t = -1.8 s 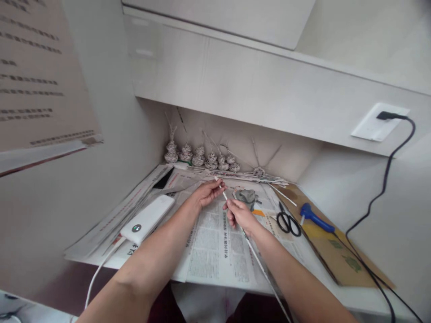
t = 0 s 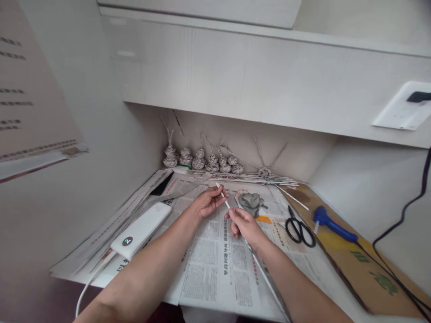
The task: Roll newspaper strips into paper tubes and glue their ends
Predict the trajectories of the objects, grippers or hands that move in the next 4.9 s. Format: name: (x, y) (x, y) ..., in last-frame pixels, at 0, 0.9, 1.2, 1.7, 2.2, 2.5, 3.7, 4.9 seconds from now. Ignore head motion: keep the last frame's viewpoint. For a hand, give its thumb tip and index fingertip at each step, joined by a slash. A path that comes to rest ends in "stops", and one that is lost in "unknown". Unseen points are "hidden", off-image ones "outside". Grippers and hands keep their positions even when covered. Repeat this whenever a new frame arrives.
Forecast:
left hand: (221, 189)/(222, 187) (222, 189)/(222, 189) (222, 190)/(223, 189) (222, 190)/(224, 188) (222, 190)/(224, 190) (222, 190)/(223, 189) (218, 187)/(219, 187) (211, 180)/(212, 181)
right hand: (231, 208)/(227, 217) (229, 210)/(226, 219) (228, 209)/(227, 219) (230, 209)/(225, 219) (229, 210)/(225, 220) (229, 210)/(227, 221) (228, 212)/(224, 222) (257, 264)/(257, 284)

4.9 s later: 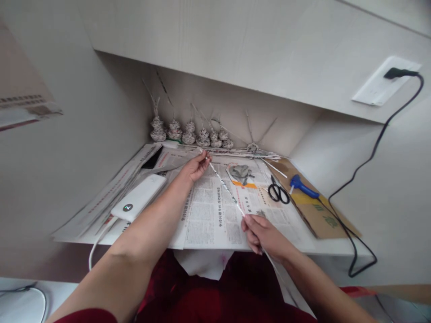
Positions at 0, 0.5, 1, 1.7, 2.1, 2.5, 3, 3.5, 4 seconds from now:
left hand: (204, 152)/(206, 152) (204, 151)/(205, 152) (204, 151)/(205, 152) (210, 155)/(212, 156) (213, 156)/(214, 158) (208, 153)/(209, 154) stops
right hand: (247, 214)/(246, 228) (250, 215)/(251, 230) (252, 217)/(253, 233) (227, 182)/(223, 192) (224, 183)/(220, 192) (233, 194)/(230, 206) (239, 207)/(241, 216) (241, 211)/(244, 220) (248, 214)/(250, 227)

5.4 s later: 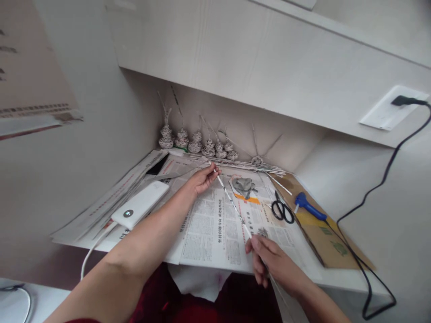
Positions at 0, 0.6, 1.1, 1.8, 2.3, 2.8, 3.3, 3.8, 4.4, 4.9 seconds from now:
rolled newspaper tube: (242, 222) (243, 216) (245, 227) (248, 225) (249, 229) stops
left hand: (214, 164)/(215, 166) (215, 167)/(217, 168) (218, 169)/(219, 170) (221, 172)/(223, 173) (227, 177)/(227, 177) (231, 179)/(230, 181) (227, 177)/(228, 179) (229, 178)/(230, 179) (232, 183)/(233, 179) (232, 185)/(234, 180)
right hand: (252, 236)/(250, 252) (242, 219)/(244, 230) (229, 198)/(229, 207) (229, 191)/(228, 200) (229, 191)/(229, 200) (234, 188)/(234, 198) (234, 188)/(232, 200) (236, 187)/(235, 199) (236, 187)/(237, 198) (237, 184)/(237, 187)

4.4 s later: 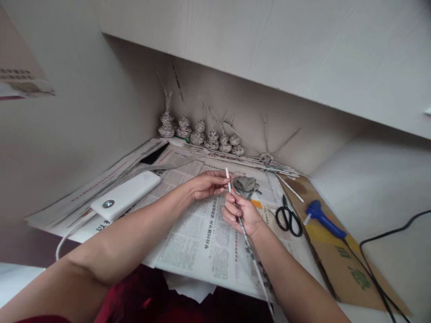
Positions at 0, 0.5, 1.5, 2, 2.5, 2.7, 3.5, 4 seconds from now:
rolled newspaper tube: (246, 238) (246, 240) (247, 248) (246, 246) (246, 250) (245, 248) (245, 253) (245, 249)
left hand: (229, 182)/(232, 177) (230, 185)/(233, 179) (237, 193)/(237, 185) (236, 191)/(236, 186) (237, 191)/(237, 188) (236, 191)/(237, 188) (234, 190)/(234, 185) (235, 189)/(236, 183)
right hand: (233, 188)/(233, 201) (235, 185)/(235, 187) (235, 186)/(236, 191) (237, 185)/(238, 189) (236, 186)/(238, 190) (238, 184)/(239, 189) (321, 224)/(327, 213) unknown

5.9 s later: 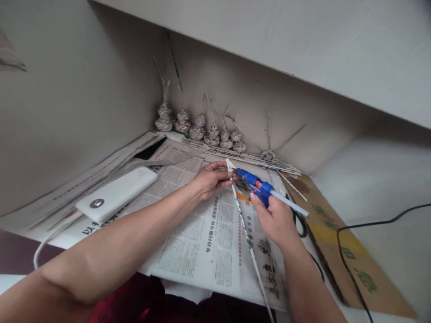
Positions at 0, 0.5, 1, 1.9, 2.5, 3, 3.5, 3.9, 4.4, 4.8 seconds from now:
rolled newspaper tube: (247, 235) (247, 234) (246, 233) (246, 233) (247, 234) (249, 243) (249, 250) (248, 247) (250, 240) (256, 238)
blue hot glue gun: (258, 186) (259, 186) (258, 186) (257, 185) (258, 186) (342, 214) (338, 216) (321, 206) (326, 212) (326, 212)
left hand: (233, 174)/(230, 166) (233, 174)/(230, 166) (233, 174)/(230, 167) (234, 175)/(230, 167) (234, 175)/(230, 168) (233, 176)/(232, 170) (234, 182)/(234, 176) (235, 181)/(235, 176) (234, 179)/(236, 174) (235, 181)/(239, 175)
right hand: (254, 195)/(252, 194) (255, 196)/(254, 192) (255, 196)/(255, 192) (255, 197)/(254, 193) (255, 196)/(256, 194) (331, 222)/(330, 217) (342, 229)/(343, 215) (320, 212)/(329, 203) (233, 191)/(230, 200) (241, 193)/(237, 205)

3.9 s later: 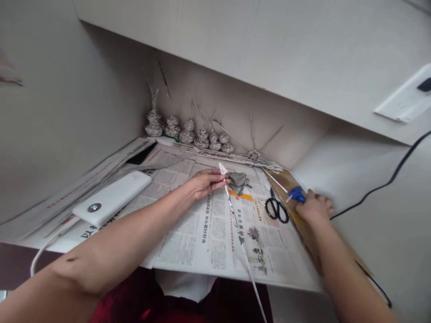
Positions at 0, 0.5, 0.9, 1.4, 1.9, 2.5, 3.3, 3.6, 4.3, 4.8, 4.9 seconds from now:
rolled newspaper tube: (238, 234) (239, 227) (244, 225) (248, 224) (247, 226) (247, 227) (259, 231) (260, 235) (258, 237) (255, 233) (256, 232)
right hand: (298, 200)/(305, 192) (222, 187)/(221, 195) (229, 187)/(227, 198) (229, 186)/(225, 197) (227, 189)/(225, 197) (227, 188)/(225, 197) (239, 184)/(239, 192) (237, 186)/(239, 194) (238, 187)/(236, 181) (233, 185)/(231, 182) (234, 184)/(231, 181)

